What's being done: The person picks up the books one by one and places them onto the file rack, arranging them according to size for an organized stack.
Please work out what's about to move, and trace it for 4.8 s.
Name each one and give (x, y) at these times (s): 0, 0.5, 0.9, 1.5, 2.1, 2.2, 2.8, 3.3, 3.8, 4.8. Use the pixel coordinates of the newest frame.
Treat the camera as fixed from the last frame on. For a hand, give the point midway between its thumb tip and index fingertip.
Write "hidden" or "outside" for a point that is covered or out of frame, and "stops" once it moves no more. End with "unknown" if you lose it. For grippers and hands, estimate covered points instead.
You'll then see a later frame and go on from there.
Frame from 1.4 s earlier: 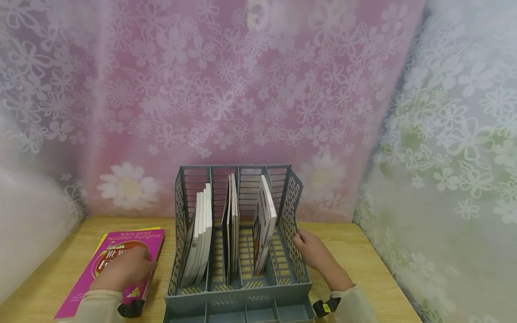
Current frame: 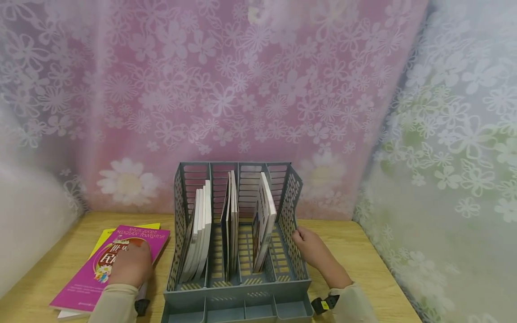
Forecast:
magenta paperback book: (113, 266) (112, 267) (121, 256) (130, 218) (126, 211) (132, 213) (133, 228) (139, 231) (146, 230) (150, 230)
left hand: (152, 256) (154, 257) (158, 250) (132, 208) (124, 207) (128, 209) (137, 210) (150, 222) (156, 227) (160, 227)

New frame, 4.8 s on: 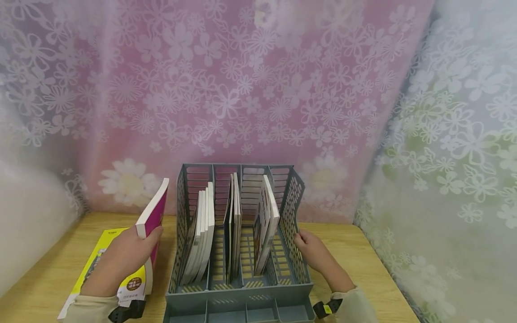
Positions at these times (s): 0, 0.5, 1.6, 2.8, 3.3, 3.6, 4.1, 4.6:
magenta paperback book: (153, 231) (155, 231) (160, 230) (100, 194) (178, 209) (213, 216) (259, 225) (263, 226)
left hand: (163, 228) (163, 228) (166, 244) (125, 208) unknown

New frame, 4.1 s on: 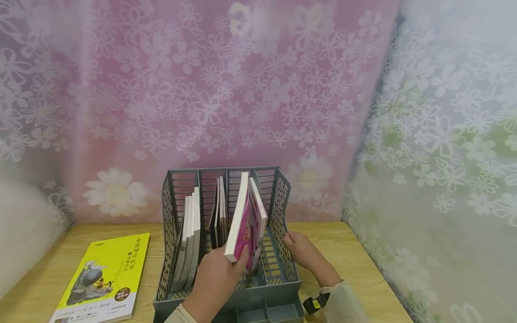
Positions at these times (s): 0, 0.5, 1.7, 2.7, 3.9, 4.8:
left hand: (250, 250) (256, 252) (252, 236) (236, 278) (174, 254) (147, 277)

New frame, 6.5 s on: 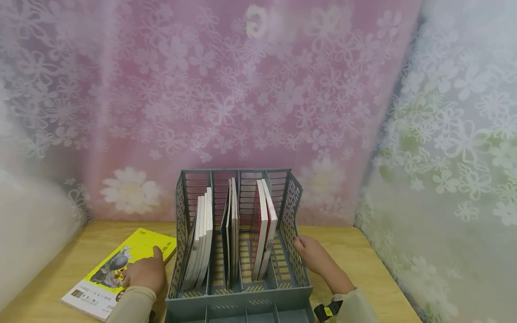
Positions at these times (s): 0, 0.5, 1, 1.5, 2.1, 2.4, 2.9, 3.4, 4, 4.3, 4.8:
yellow paperback book: (121, 272) (121, 272) (124, 268) (153, 230) (154, 227) (148, 235) (140, 242) (146, 246) (153, 246) (160, 241) (155, 241)
left hand: (162, 256) (157, 256) (157, 267) (152, 231) (147, 222) (147, 230) (151, 227) (156, 241) (165, 241) (170, 246) (168, 251)

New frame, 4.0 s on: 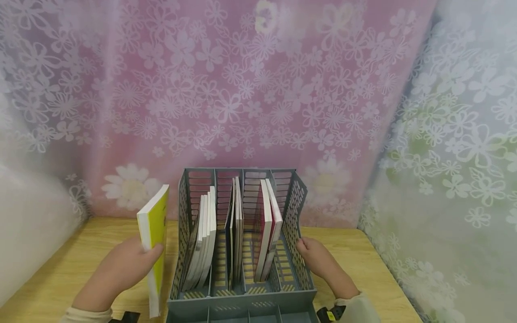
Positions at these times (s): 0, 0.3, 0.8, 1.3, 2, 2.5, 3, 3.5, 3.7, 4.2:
yellow paperback book: (155, 246) (162, 241) (157, 240) (159, 239) (164, 239) stops
left hand: (167, 240) (172, 246) (170, 251) (172, 251) (175, 257) stops
right hand: (305, 246) (305, 247) (303, 241) (301, 232) stops

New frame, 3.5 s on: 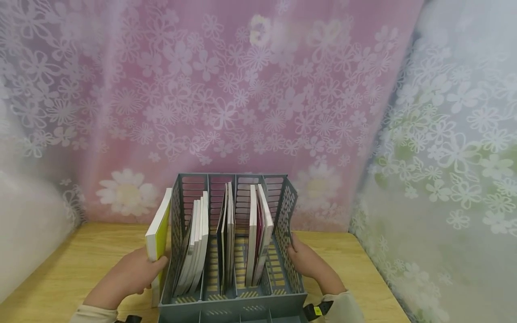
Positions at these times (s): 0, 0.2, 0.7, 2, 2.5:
yellow paperback book: (160, 243) (160, 243) (160, 243) (125, 208) hidden
left hand: (171, 260) (171, 259) (171, 260) (138, 217) unknown

